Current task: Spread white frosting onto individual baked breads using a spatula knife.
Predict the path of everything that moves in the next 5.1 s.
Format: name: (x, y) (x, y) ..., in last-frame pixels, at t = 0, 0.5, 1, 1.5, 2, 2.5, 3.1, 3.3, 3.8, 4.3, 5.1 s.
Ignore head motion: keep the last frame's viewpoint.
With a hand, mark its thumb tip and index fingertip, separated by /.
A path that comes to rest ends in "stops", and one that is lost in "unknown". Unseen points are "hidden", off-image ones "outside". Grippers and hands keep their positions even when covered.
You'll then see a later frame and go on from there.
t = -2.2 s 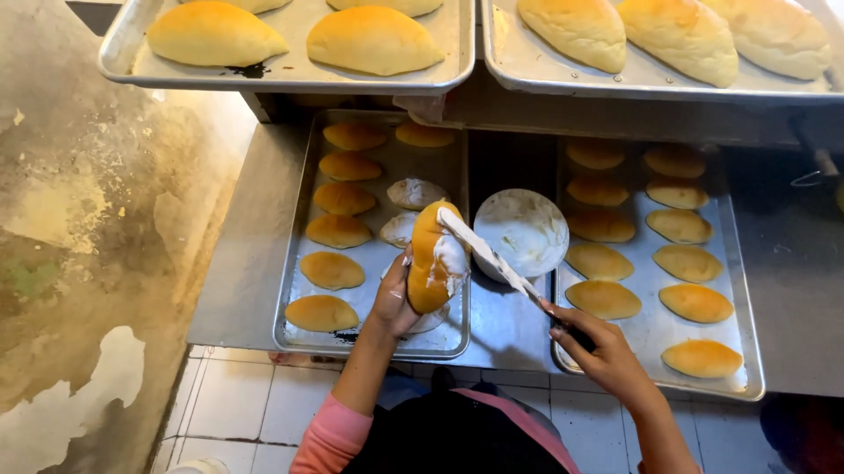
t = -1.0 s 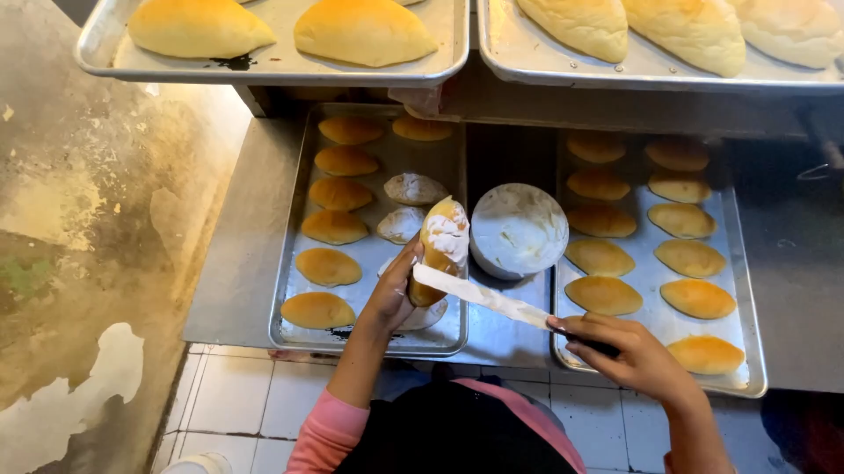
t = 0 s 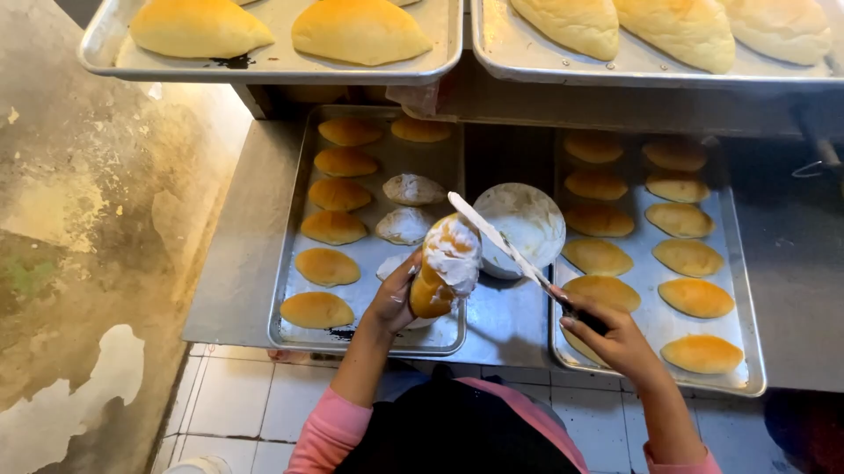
long spatula knife with dark handle: (527, 267) (527, 293) (547, 261) (536, 259) (541, 311) (484, 295) (503, 292) (511, 304) (518, 316) (519, 308) (527, 271)
oval golden bread roll: (444, 266) (441, 278) (444, 270) (439, 269) (420, 251) (429, 232) (436, 237) (434, 239) (438, 242) (446, 244) (447, 246)
left hand: (417, 254)/(452, 247) (421, 267)/(446, 250) (421, 259)/(447, 247) (417, 254)/(442, 244) (398, 244)/(421, 237) (406, 226)/(430, 213) (410, 227)/(441, 220) (407, 230)/(437, 224) (412, 233)/(443, 230) (421, 234)/(453, 230) (421, 234)/(454, 231)
right hand: (564, 325)/(558, 295) (584, 347)/(564, 320) (581, 320)/(581, 286) (558, 314)/(559, 288) (548, 315)/(532, 308) (511, 353)/(507, 315) (546, 336)/(528, 304) (560, 344)/(542, 315) (575, 348)/(552, 320) (573, 340)/(549, 312) (576, 313)/(559, 283)

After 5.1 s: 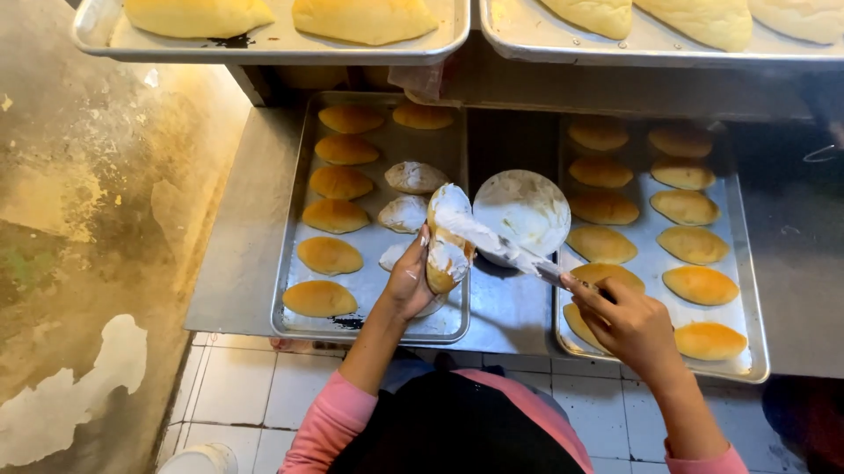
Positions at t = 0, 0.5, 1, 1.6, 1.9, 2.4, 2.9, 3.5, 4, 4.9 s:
long spatula knife with dark handle: (530, 263) (515, 286) (507, 307) (504, 285) (528, 280) (549, 243) (527, 279) (530, 308) (488, 309) (508, 269)
oval golden bread roll: (448, 238) (442, 238) (431, 237) (433, 240) (430, 241) (421, 247) (423, 247) (431, 225) (420, 218) (424, 219)
left hand: (422, 227)/(455, 223) (416, 227)/(448, 224) (401, 229)/(437, 221) (404, 231)/(435, 217) (407, 234)/(433, 220) (398, 239)/(422, 227) (402, 238)/(425, 226) (407, 217)/(429, 202) (395, 214)/(418, 193) (395, 216)/(423, 195)
right hand: (580, 305)/(564, 275) (569, 327)/(547, 293) (558, 344)/(538, 314) (541, 327)/(533, 298) (559, 329)/(555, 301) (558, 288)/(563, 260) (543, 312)/(539, 289) (551, 350)/(539, 320) (522, 368)/(514, 332) (538, 326)/(532, 293)

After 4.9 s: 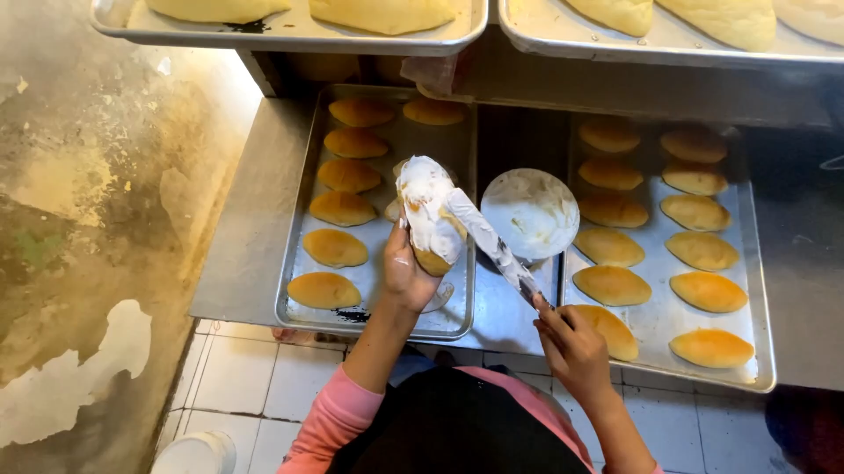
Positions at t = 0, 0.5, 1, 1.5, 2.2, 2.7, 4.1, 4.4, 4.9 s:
long spatula knife with dark handle: (512, 269) (504, 283) (468, 273) (457, 267) (496, 279) (489, 237) (562, 317) (557, 306) (557, 305)
oval golden bread roll: (430, 215) (410, 211) (397, 206) (387, 206) (410, 211) (424, 225) hidden hidden hidden
left hand: (401, 211)/(429, 190) (383, 206)/(405, 183) (374, 213)/(383, 188) (366, 215)/(365, 188) (387, 209)/(409, 185) (398, 218)/(432, 206) (421, 168)/(440, 178) (405, 183)/(425, 194) (448, 164)/(465, 175)
right hand: (540, 327)/(536, 294) (538, 339)/(531, 307) (509, 326)/(499, 298) (493, 322)/(486, 291) (510, 337)/(512, 305) (497, 296)/(502, 263) (540, 366)/(561, 352) (535, 358)/(556, 342) (537, 362)/(558, 343)

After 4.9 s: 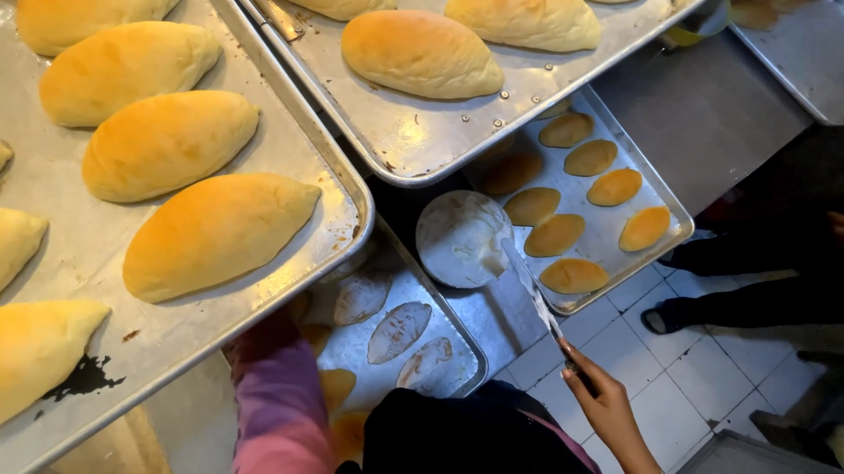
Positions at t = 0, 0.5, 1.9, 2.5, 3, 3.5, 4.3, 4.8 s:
long spatula knife with dark handle: (543, 309) (502, 357) (475, 363) (499, 318) (454, 352) (413, 389) (508, 290) (522, 328)
oval golden bread roll: hidden (336, 289) (447, 421) (421, 422) (414, 404) (381, 390) (347, 362) (348, 358)
left hand: (356, 234)/(377, 229) (305, 296)/(322, 283) (378, 396)/(436, 383) (391, 406)/(428, 389) (384, 393)/(419, 376) (345, 395)/(377, 363) (309, 376)/(337, 336) (309, 372)/(339, 335)
right hand: (563, 374)/(565, 343) (502, 381)/(498, 339) (475, 410)/(449, 377) (475, 391)/(488, 358) (444, 413)/(478, 386) (455, 432)/(448, 408) (523, 324)/(524, 302) (541, 339)/(531, 333)

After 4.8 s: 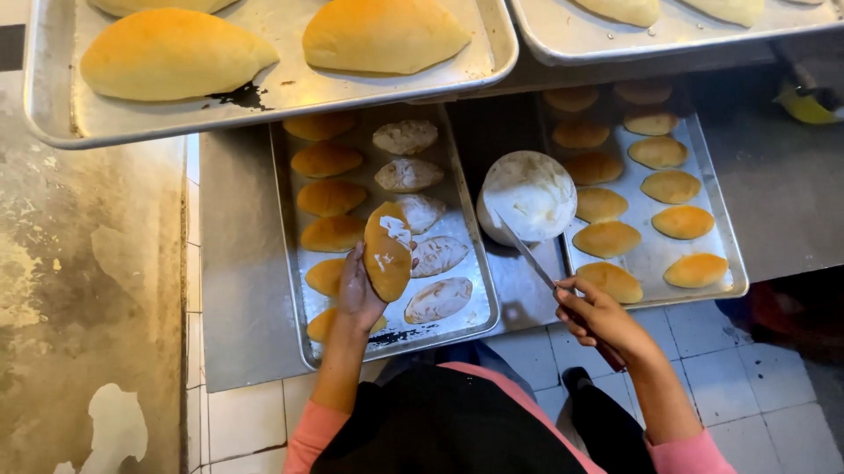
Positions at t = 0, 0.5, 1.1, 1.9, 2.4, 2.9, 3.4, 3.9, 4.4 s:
long spatula knife with dark handle: (547, 282) (494, 290) (472, 275) (464, 307) (471, 290) (471, 288) (468, 305) (479, 310) (478, 314)
oval golden bread roll: (388, 252) (405, 243) (387, 250) (377, 266) (378, 271) (378, 273) stops
left hand: (358, 241)/(388, 228) (374, 233)/(405, 222) (356, 245)/(388, 225) (344, 254)/(385, 236) (347, 262)/(385, 245) (346, 265)/(385, 251) (350, 269)/(383, 255) (350, 277)/(379, 255) (352, 280)/(384, 260)
right hand: (562, 294)/(554, 290) (520, 333)/(512, 320) (510, 326)/(504, 303) (521, 342)/(507, 321) (529, 330)/(520, 310) (524, 329)/(514, 308) (522, 339)/(507, 313) (538, 342)/(521, 319) (536, 344)/(519, 321)

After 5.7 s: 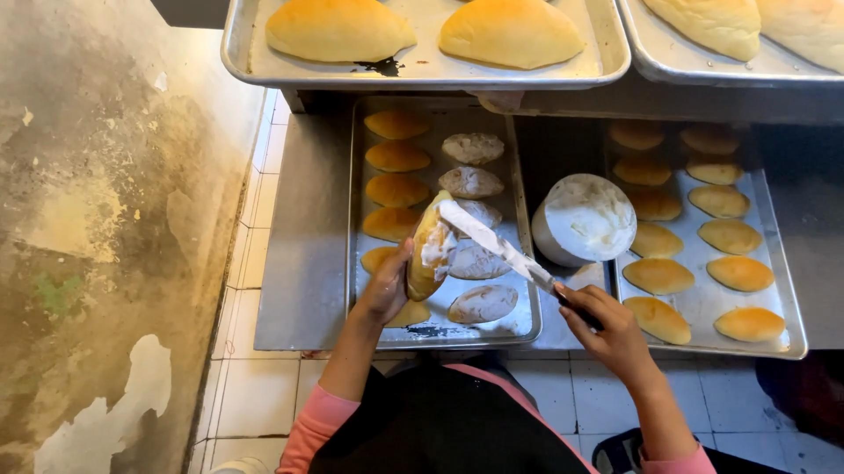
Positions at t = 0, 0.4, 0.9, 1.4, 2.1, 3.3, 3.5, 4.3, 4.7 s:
long spatula knife with dark handle: (522, 265) (505, 296) (505, 303) (495, 309) (475, 293) (501, 253) (522, 232) (521, 259) (605, 261)
oval golden bread roll: (430, 246) (431, 242) (437, 245) (428, 231) (389, 217) (435, 245) (435, 247) (434, 269) (425, 259)
left hand: (406, 240)/(435, 228) (403, 236)/(432, 228) (410, 241)/(439, 236) (399, 229)/(435, 221) (363, 225)/(384, 201) (405, 231)/(442, 219) (408, 233)/(448, 219) (411, 252)/(439, 239) (402, 244)/(434, 237)
right hand: (561, 313)/(557, 284) (555, 334)/(546, 307) (556, 335)/(547, 312) (548, 342)/(536, 317) (510, 343)/(509, 318) (539, 298)/(536, 269) (549, 283)/(552, 259) (565, 308)/(561, 282) (611, 289)/(614, 274)

